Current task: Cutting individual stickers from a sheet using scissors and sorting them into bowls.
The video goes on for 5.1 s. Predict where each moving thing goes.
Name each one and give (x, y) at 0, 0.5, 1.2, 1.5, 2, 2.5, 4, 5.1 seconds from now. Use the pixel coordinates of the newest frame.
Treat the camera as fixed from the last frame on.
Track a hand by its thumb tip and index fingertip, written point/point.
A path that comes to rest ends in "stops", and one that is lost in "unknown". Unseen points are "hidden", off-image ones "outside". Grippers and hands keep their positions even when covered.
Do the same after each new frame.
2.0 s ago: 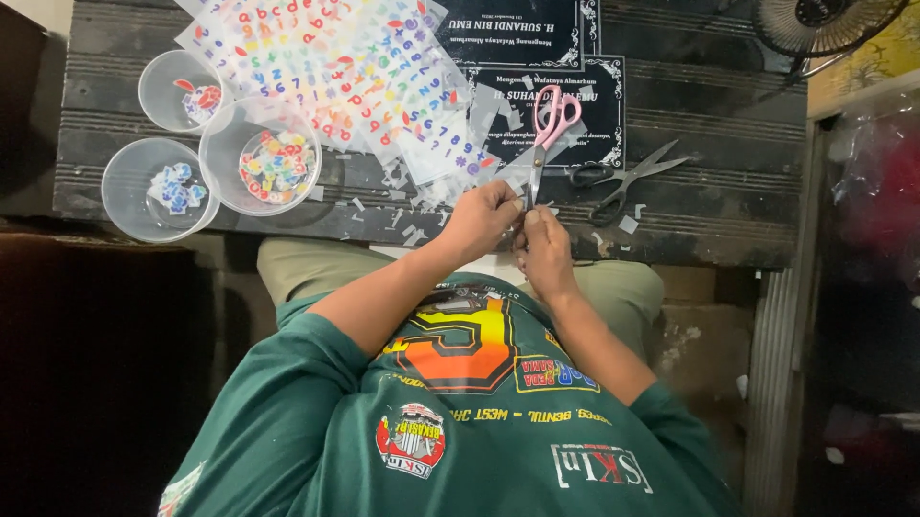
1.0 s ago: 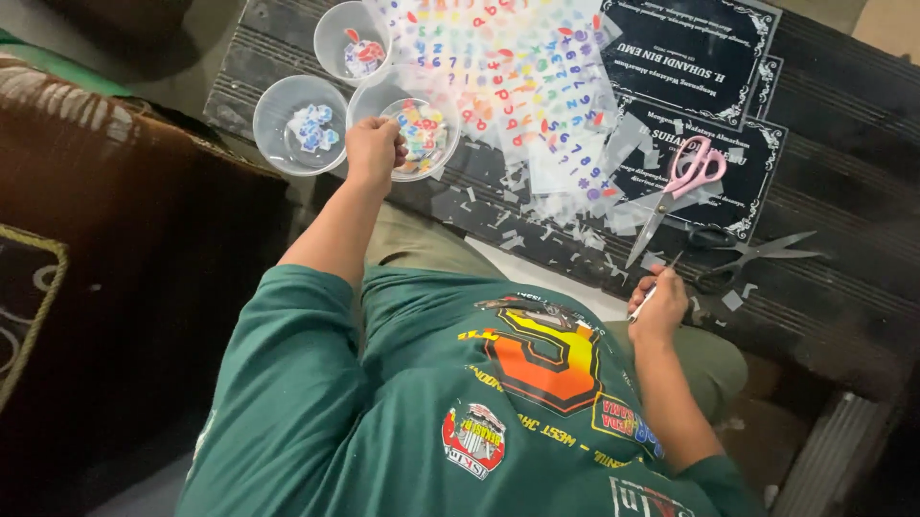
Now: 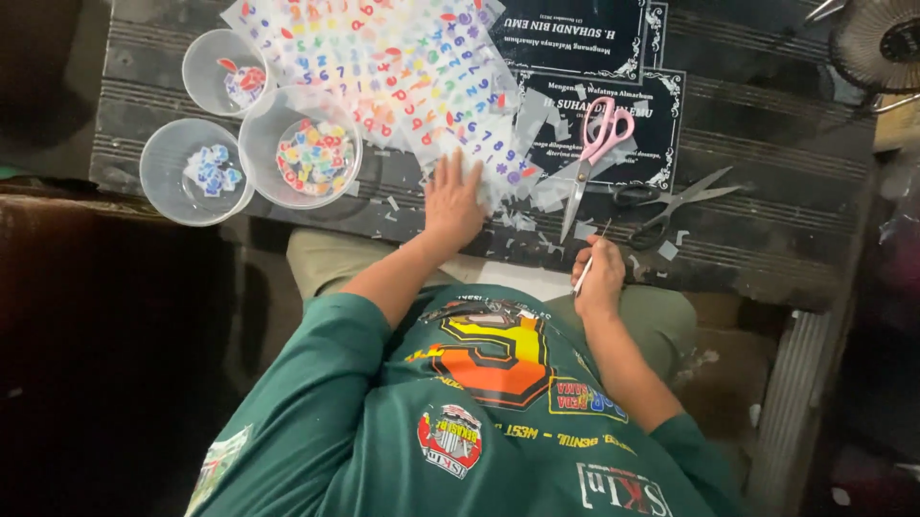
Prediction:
sticker strip with purple numbers and symbols: (499, 158) (499, 158) (503, 161) (509, 137) (502, 162) (497, 201) (550, 209) (533, 210)
small thread snips: (591, 258) (587, 259) (581, 260) (590, 261) (593, 263) (575, 274) (617, 260) (631, 251)
left hand: (482, 206)/(478, 163) (459, 164)/(474, 121) (464, 154)/(474, 147) (484, 154)/(476, 153) (508, 172)/(512, 172) (518, 229)/(513, 218) (515, 229)/(514, 199) (539, 265)/(538, 273)
right hand: (601, 242)/(588, 242) (594, 246)/(583, 245) (587, 246)/(579, 248) (600, 243)/(592, 241) (585, 245)/(583, 242) (575, 256)/(565, 253) (583, 260)/(584, 262) (589, 251)/(597, 246)

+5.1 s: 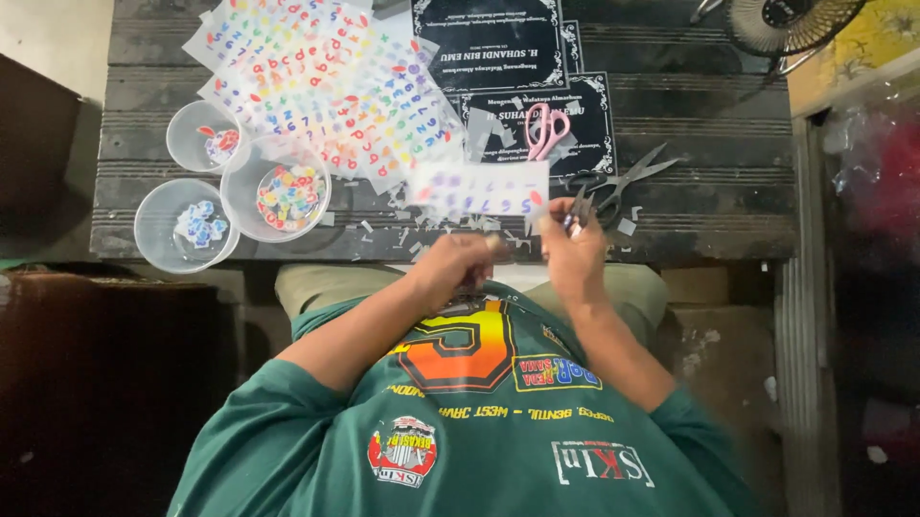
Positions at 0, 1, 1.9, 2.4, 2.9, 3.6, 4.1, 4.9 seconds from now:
sticker strip with purple numbers and symbols: (479, 190) (491, 185) (500, 211) (473, 184) (459, 140) (490, 158) (492, 168) (494, 171)
small thread snips: (578, 214) (569, 221) (558, 233) (526, 257) (520, 273) (516, 249) stops
left hand: (497, 242)/(501, 252) (472, 182)/(463, 173) (509, 223)/(508, 216) (479, 213)/(479, 199) (478, 195)/(478, 185) (497, 209)/(493, 197) stops
right hand: (541, 222)/(547, 216) (548, 228)/(542, 218) (528, 234)/(532, 230) (535, 239)/(508, 250) (521, 253)/(494, 263) (521, 240)/(504, 258) stops

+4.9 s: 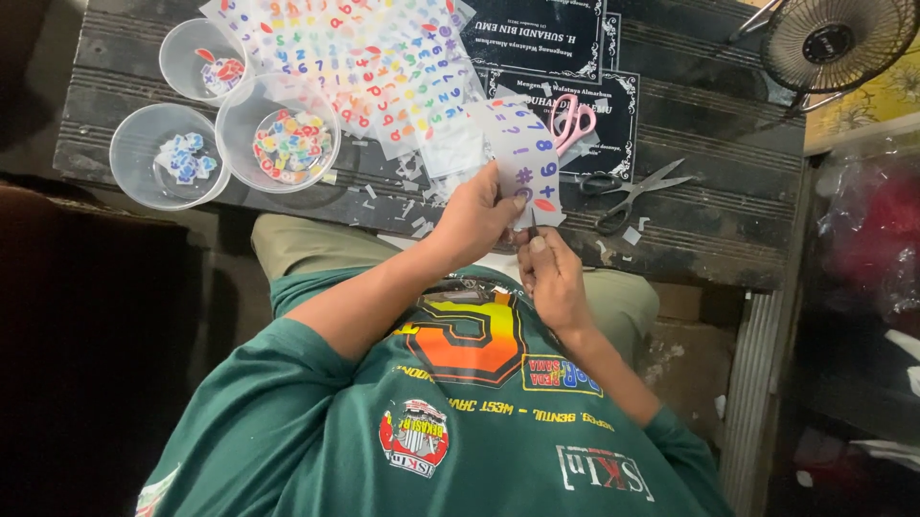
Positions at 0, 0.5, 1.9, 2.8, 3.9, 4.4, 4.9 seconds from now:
left hand: (521, 204)/(519, 183) (522, 205)/(521, 177) (525, 206)/(522, 175) (514, 206)/(506, 176) (518, 211)/(509, 195) (514, 211)/(510, 199) (514, 210)/(509, 203)

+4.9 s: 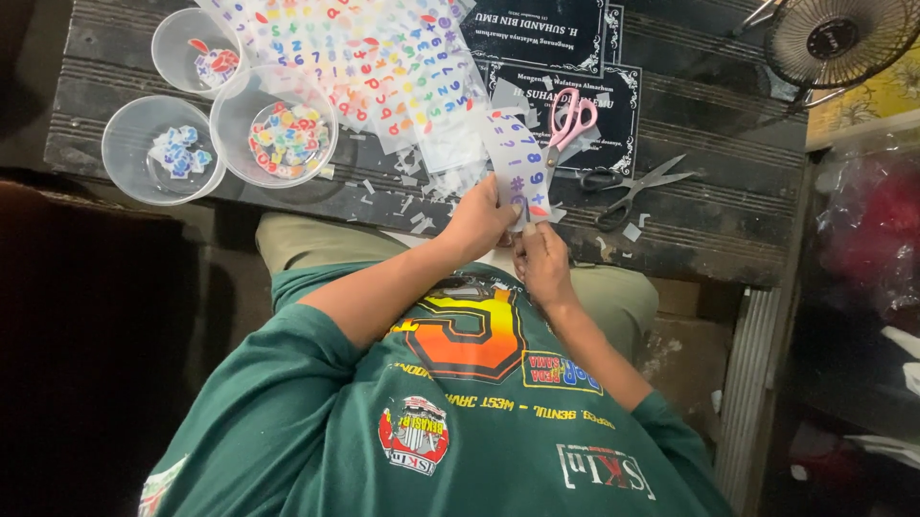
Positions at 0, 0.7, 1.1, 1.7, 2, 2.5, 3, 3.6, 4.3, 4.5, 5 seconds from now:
left hand: (515, 205)/(510, 197) (517, 201)/(513, 193) (517, 201)/(510, 197) (521, 200)/(514, 195) (522, 207)/(516, 198) (534, 203)/(523, 203) (526, 204)/(518, 201) stops
right hand: (527, 224)/(517, 250) (529, 222)/(511, 246) (533, 223)/(510, 247) (528, 228)/(509, 249) (534, 225)/(516, 256) (535, 228)/(517, 256) (535, 225)/(518, 256) (537, 228)/(520, 260) (538, 227)/(521, 256) (540, 225)/(521, 254) (546, 224)/(523, 250)

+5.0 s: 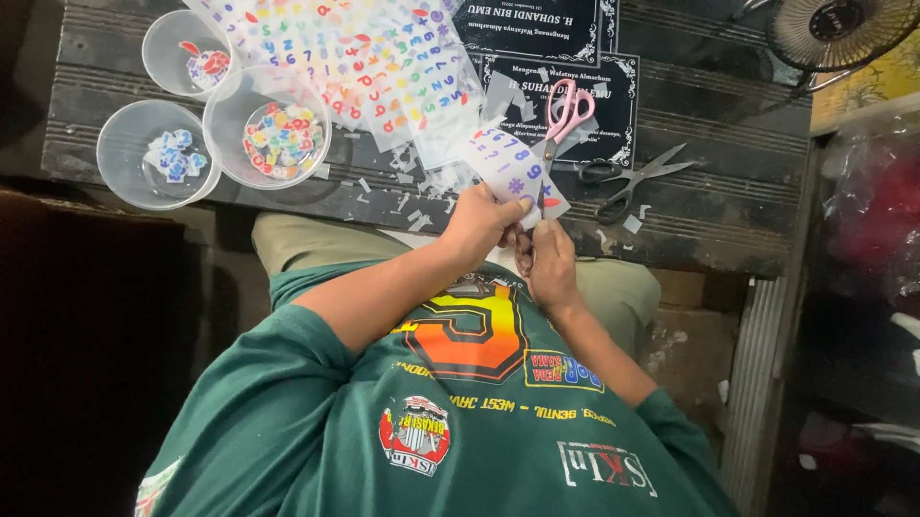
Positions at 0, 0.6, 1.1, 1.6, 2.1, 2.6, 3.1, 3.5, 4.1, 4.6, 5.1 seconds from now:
sticker strip with purple numbers and symbols: (512, 167) (506, 145) (515, 163) (515, 139) (519, 143) (523, 153) (519, 153) (525, 164) (501, 145) (516, 124) (530, 152)
small thread snips: (538, 225) (536, 225) (537, 225) (538, 223) (537, 223) (534, 225) (534, 224) (538, 226) (523, 242) stops
left hand: (526, 204)/(517, 207) (525, 204)/(517, 207) (525, 204)/(517, 206) (525, 205)/(519, 206) (525, 208)/(517, 207) (526, 215)/(522, 204) (524, 214)/(520, 202) (528, 207)/(527, 201) (485, 169)/(484, 166) (500, 185)/(503, 178) (506, 188)/(508, 183)
right hand: (543, 219)/(520, 246) (544, 219)/(523, 249) (543, 220)/(523, 250) (542, 221)/(522, 252) (543, 221)/(524, 256) (539, 221)/(521, 257) (539, 223)/(521, 256) (540, 219)/(522, 250) (532, 228)/(510, 224) (526, 224)/(507, 254) (529, 219)/(510, 255)

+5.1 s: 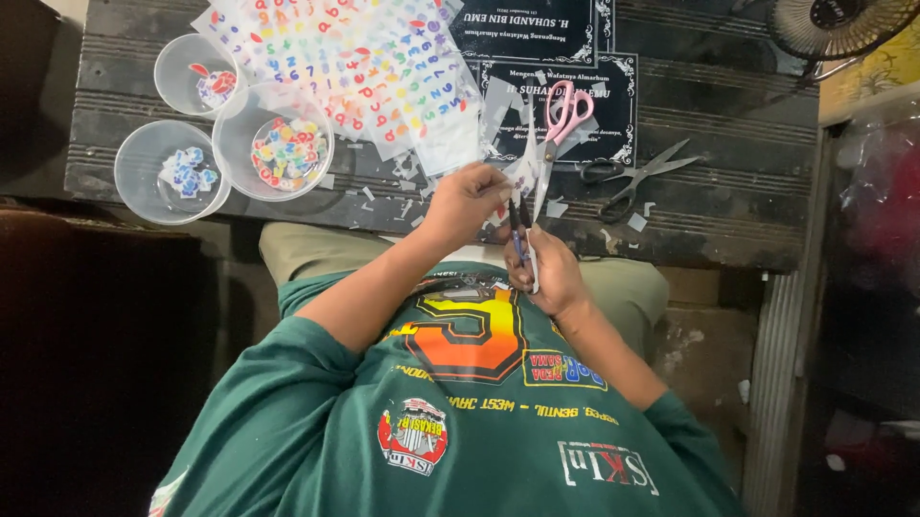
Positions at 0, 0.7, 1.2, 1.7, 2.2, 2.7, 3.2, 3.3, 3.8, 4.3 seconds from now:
sticker strip with purple numbers and symbols: (528, 155) (571, 170) (545, 186) (583, 176) (540, 189) (554, 177) (552, 179) (549, 181) (563, 181) (548, 180)
left hand: (505, 192)/(507, 187) (509, 200)/(506, 192) (516, 210)/(513, 210) (517, 207)/(508, 212) (520, 212)/(515, 211) (519, 209)/(518, 211) (516, 203)/(514, 208) (519, 205)/(514, 208) (515, 203)/(512, 212) (508, 205)/(501, 210)
right hand: (528, 222)/(510, 258) (531, 223)/(508, 249) (539, 223)/(512, 256) (536, 226)/(517, 257) (538, 228)/(513, 238) (538, 228)/(511, 243) (538, 227)/(511, 240) (541, 227)/(512, 243) (540, 224)/(513, 254) (530, 234)/(513, 229)

